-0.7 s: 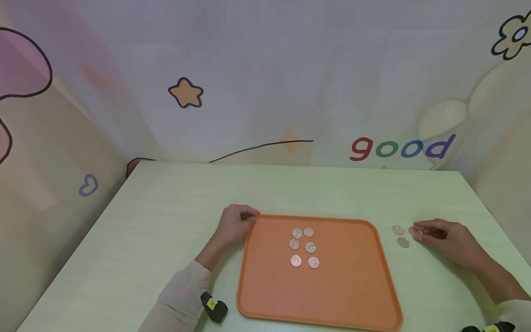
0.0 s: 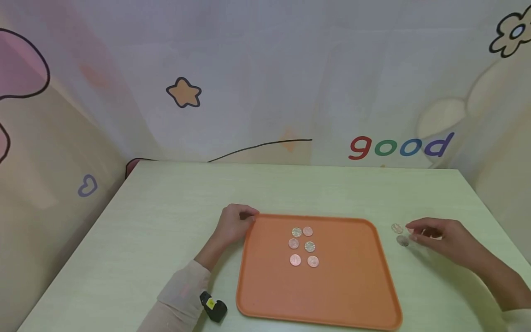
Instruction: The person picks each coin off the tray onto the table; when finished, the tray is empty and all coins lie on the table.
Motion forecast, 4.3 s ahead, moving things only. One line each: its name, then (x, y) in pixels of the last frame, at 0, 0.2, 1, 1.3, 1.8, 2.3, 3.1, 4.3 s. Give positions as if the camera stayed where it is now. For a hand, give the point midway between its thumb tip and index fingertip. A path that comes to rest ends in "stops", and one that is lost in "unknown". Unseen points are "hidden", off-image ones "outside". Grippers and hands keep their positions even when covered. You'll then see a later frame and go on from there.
right hand: (403, 228) (391, 229) (346, 241) (332, 250) (314, 256) (311, 256) (311, 256) (312, 261)

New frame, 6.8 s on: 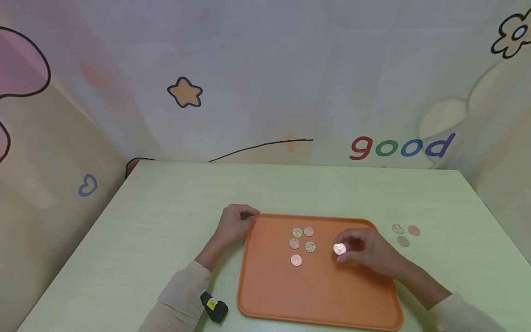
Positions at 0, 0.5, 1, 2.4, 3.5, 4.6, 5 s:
copper coin: (339, 249) (351, 245) (362, 240) (417, 228) (437, 232) (432, 232) (430, 231)
right hand: (333, 246) (344, 242) (354, 237) (406, 226) (424, 228) (418, 225) (418, 225)

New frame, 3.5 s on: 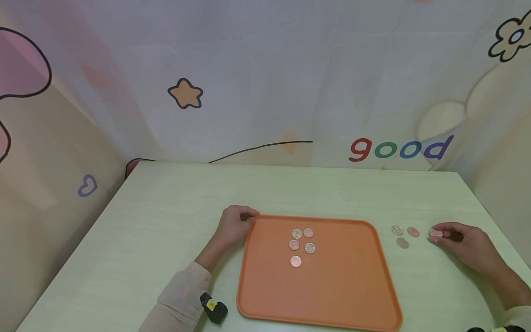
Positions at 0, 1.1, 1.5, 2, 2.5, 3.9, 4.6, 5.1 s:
right hand: (423, 229) (418, 226) (417, 227) (418, 227) (420, 226) (409, 227) (380, 228) (356, 232)

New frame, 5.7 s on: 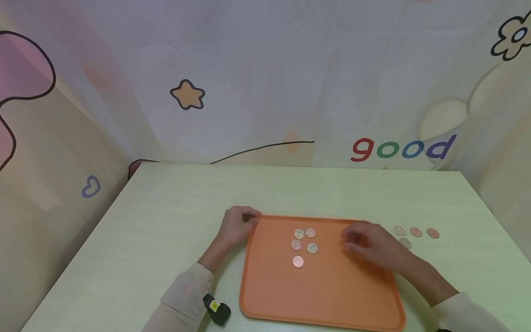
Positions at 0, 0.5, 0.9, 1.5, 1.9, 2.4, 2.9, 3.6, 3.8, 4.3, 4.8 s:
right hand: (340, 239) (329, 242) (322, 241) (316, 243) stops

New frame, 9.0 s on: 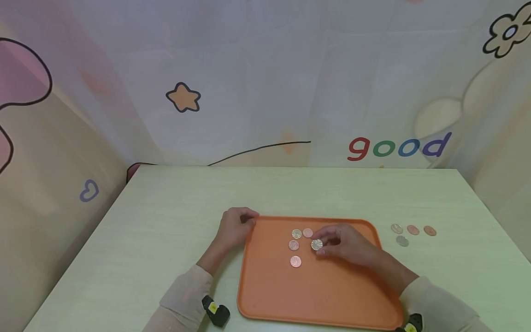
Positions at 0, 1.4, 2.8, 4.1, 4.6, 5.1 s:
silver coin: (317, 244) (319, 242) (334, 239) (352, 236) (355, 234) (358, 233)
right hand: (312, 241) (316, 239) (331, 237) (346, 234) (349, 232) (352, 231)

